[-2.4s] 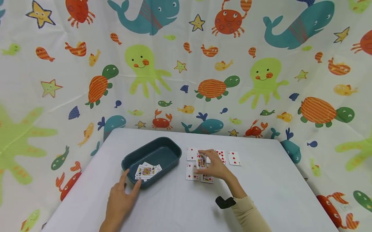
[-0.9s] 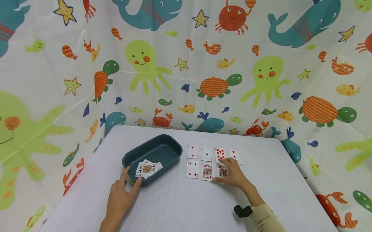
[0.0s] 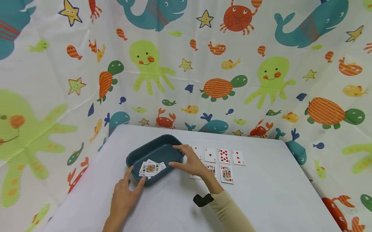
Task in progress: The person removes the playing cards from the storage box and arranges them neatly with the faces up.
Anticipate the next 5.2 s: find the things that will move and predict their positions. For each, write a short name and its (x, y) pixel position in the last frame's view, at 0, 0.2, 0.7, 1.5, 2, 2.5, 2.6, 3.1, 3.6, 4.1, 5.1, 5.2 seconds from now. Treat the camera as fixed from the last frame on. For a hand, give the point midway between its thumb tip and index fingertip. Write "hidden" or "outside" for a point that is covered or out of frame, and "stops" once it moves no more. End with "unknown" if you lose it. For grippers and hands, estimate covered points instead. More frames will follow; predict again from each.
jack of spades card: (152, 168) (152, 168) (152, 168) (150, 167) (153, 163) (152, 163) (152, 162) (153, 160) (156, 159) (161, 155) (206, 159) (213, 160)
right hand: (168, 157) (159, 157) (144, 167) (144, 171) (147, 165) (148, 165) (147, 165) (147, 164) (148, 161) (153, 157) (197, 160) (204, 161)

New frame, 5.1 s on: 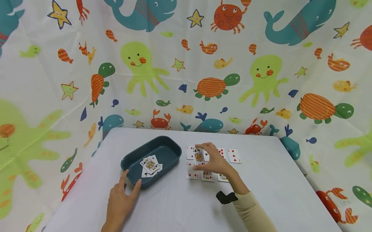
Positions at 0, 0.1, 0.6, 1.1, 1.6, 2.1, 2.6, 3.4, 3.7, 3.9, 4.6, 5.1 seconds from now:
jack of spades card: (199, 156) (206, 157) (232, 168) (237, 172) stops
right hand: (191, 158) (198, 159) (225, 169) (230, 174) (230, 174) (223, 167) (200, 160) (159, 156) (149, 158) (145, 160) (142, 164) (143, 167)

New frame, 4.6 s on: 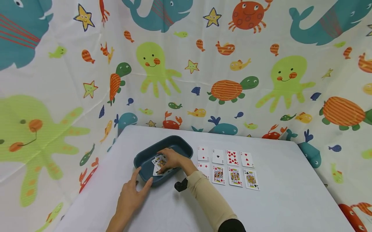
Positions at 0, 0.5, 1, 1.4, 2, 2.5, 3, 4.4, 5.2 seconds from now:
king of spades card: (160, 162) (160, 162) (160, 164) (160, 164) (162, 159) (171, 159) (186, 170) (205, 196) (207, 198)
right hand: (154, 163) (154, 166) (153, 166) (153, 167) (154, 161) (163, 159) (177, 169) (193, 193) (190, 183)

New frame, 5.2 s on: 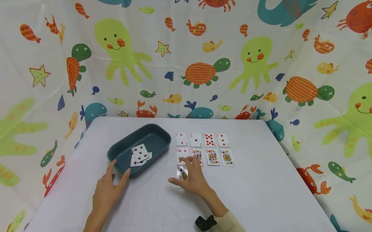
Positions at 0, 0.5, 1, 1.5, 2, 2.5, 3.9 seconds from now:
right hand: (170, 171) (159, 158) (141, 149) (132, 149) (129, 151) (130, 156) (131, 159)

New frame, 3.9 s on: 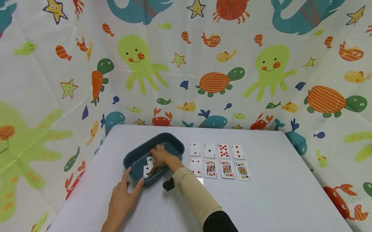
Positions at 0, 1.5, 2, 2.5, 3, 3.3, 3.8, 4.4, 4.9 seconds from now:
five of spades card: (151, 162) (168, 155) (201, 172) (220, 187) (223, 192) (224, 191) (225, 195) stops
right hand: (145, 166) (159, 159) (189, 172) (207, 187) (210, 192) (210, 193) (206, 186) (179, 168) (149, 165)

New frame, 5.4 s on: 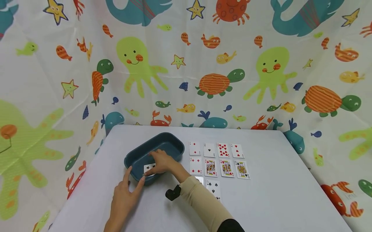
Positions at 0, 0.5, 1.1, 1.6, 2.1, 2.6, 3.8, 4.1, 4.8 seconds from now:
eight of spades card: (150, 169) (147, 170) (146, 167) (146, 167) (145, 166) (146, 161) (182, 162) (200, 166) hidden
right hand: (143, 165) (143, 170) (141, 164) (142, 165) (141, 166) (141, 160) (176, 162) (194, 167) unknown

